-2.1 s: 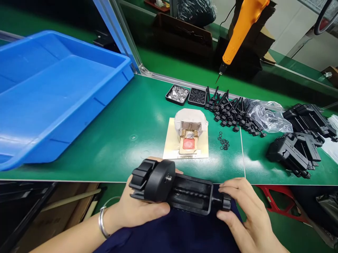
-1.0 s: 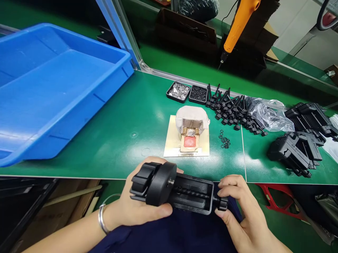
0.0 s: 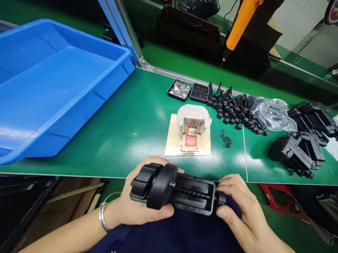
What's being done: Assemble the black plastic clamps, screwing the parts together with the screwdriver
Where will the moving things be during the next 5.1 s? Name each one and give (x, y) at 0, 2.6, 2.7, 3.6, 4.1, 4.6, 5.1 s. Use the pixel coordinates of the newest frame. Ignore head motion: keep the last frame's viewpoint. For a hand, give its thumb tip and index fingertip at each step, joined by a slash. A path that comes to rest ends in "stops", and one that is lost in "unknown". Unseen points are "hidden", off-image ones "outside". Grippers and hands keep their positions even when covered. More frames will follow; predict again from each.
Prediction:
black plastic clamp: (177, 190) (205, 134) (203, 133) (206, 136) (205, 139) stops
small silver washer: hidden hidden hidden hidden hidden (206, 103) (195, 109)
left hand: (170, 209)/(174, 173) (197, 140)/(200, 117) (199, 140)/(202, 120) (198, 149)/(204, 121) (199, 149)/(205, 122) (195, 144)/(203, 128) (196, 145)/(206, 121)

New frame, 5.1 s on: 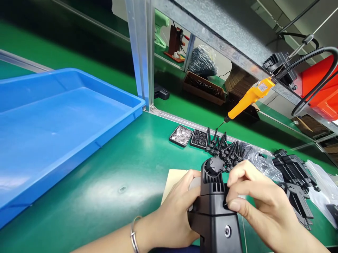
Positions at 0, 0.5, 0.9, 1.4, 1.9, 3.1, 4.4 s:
left hand: (204, 215)/(219, 192) (207, 217)/(220, 187) (205, 223)/(218, 193) (204, 220)/(218, 198) (204, 216)/(216, 197) (207, 215)/(215, 198) (206, 212)/(215, 195)
right hand: (229, 196)/(229, 211) (226, 173)/(228, 176) (199, 137)/(200, 137) (198, 136)/(200, 137) (214, 141)/(219, 142) (219, 209)/(228, 208) (213, 215)/(227, 203)

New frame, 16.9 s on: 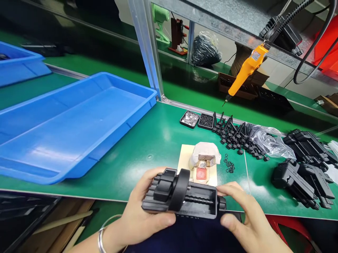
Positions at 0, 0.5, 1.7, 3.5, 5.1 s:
black plastic clamp: (182, 195) (174, 201) hidden hidden (222, 143)
right hand: (221, 212)/(216, 198) (219, 208)/(216, 221) unknown

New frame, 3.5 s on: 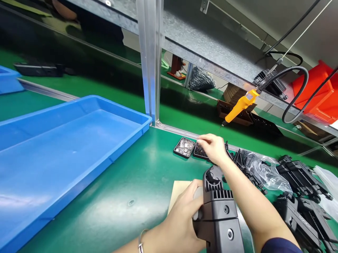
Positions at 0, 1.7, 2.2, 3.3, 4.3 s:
black plastic clamp: hidden (221, 179) (222, 203) (220, 219) (224, 221)
right hand: (199, 139)/(197, 143) (195, 151)/(195, 148) (200, 152)/(203, 151) (229, 184)/(233, 188) (213, 207)/(226, 214)

